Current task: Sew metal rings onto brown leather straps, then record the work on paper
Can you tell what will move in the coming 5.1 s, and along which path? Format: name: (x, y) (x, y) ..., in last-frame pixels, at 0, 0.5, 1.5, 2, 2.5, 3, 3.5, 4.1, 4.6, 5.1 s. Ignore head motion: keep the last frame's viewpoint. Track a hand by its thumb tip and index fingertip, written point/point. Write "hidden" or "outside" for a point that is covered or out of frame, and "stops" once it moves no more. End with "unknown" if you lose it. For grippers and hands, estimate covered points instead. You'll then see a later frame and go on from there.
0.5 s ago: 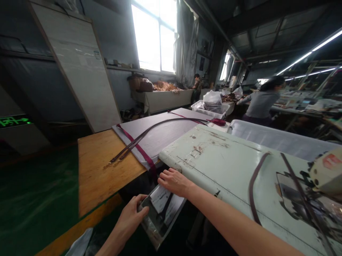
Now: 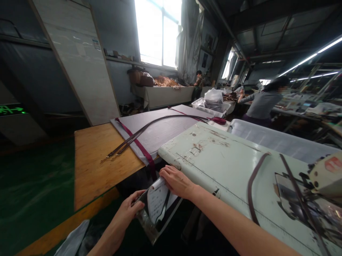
grey table drawer: (157, 211) (157, 210) (157, 208) hidden hidden hidden (207, 170) stops
white paper notepad: (160, 197) (148, 189) (228, 178) (228, 178) (228, 178) (228, 179) (228, 177) stops
white pen: hidden hidden hidden (221, 161) (320, 201) (307, 192) (273, 178) (261, 179) (257, 179) (272, 182)
right hand: (167, 182)/(161, 180) (164, 175)/(157, 175) (176, 180)/(179, 182) (223, 155)/(220, 154) outside/(331, 197) (300, 178)/(290, 183) (262, 170)/(257, 176) (248, 174)/(251, 180) (243, 174)/(243, 179) (263, 178)/(263, 183)

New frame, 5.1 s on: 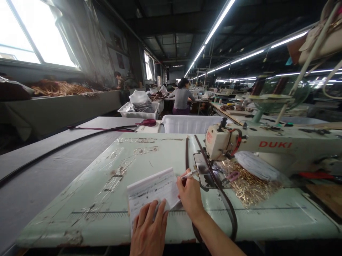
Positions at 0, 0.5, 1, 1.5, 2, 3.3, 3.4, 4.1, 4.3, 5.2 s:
white pen: (186, 176) (179, 181) (180, 180) (179, 182) (177, 183) (180, 182) (179, 181) (180, 181) (181, 181) (183, 180)
right hand: (180, 176)/(182, 181) (166, 185)/(171, 187) (168, 183)/(173, 188) (167, 184)/(171, 189) (168, 184)/(170, 189) (170, 184)/(173, 188) (171, 183)/(173, 187) (170, 184)/(173, 187) (171, 183)/(174, 187) (173, 181)/(175, 186)

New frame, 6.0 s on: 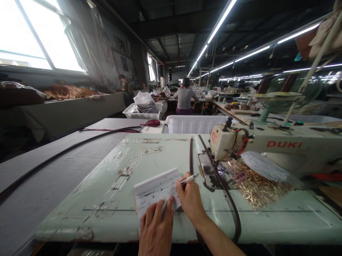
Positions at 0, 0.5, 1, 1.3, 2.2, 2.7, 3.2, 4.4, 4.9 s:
white pen: (188, 179) (187, 180) (187, 180) (188, 179) (184, 182) stops
left hand: (167, 213)/(172, 198) (167, 214)/(172, 199) (166, 214)/(172, 199) (165, 215)/(172, 199) (164, 216)/(170, 204) (165, 218)/(170, 204) (163, 218)/(169, 204) stops
right hand: (179, 181)/(182, 185) (179, 182)/(181, 185) (179, 182)/(181, 185) (180, 181)/(182, 185) (171, 186)/(176, 189) stops

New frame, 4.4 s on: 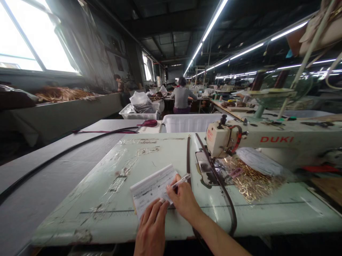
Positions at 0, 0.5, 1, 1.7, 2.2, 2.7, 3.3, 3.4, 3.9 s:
white pen: (180, 181) (179, 182) (196, 167) (190, 172) (189, 173) (190, 173) (188, 173) (188, 174) (191, 174)
left hand: (159, 217)/(168, 203) (160, 217)/(168, 203) (154, 220)/(168, 199) stops
right hand: (169, 186)/(172, 190) (169, 186)/(172, 189) (183, 167)/(186, 171) (179, 173)/(183, 179) stops

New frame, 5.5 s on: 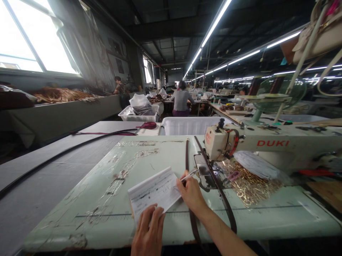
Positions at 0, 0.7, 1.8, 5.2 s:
white paper notepad: hidden (154, 194) (154, 194) (149, 200)
white pen: (188, 176) (186, 177) (186, 177) (203, 204)
right hand: (178, 179)/(182, 184) (178, 180)/(181, 183) (178, 180)/(180, 183) outside/(207, 212)

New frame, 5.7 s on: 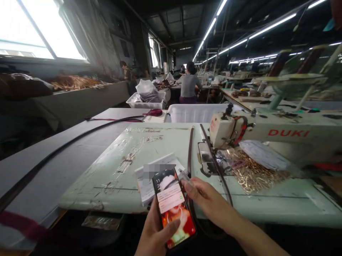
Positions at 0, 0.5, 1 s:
white pen: (185, 177) (235, 161) (250, 178)
black smartphone: (174, 208) (178, 196) (179, 199)
left hand: (179, 215)/(167, 186) (185, 206)/(171, 180) (185, 207)/(170, 179)
right hand: (187, 185)/(183, 199) (219, 162)/(213, 179) (259, 168)/(223, 176)

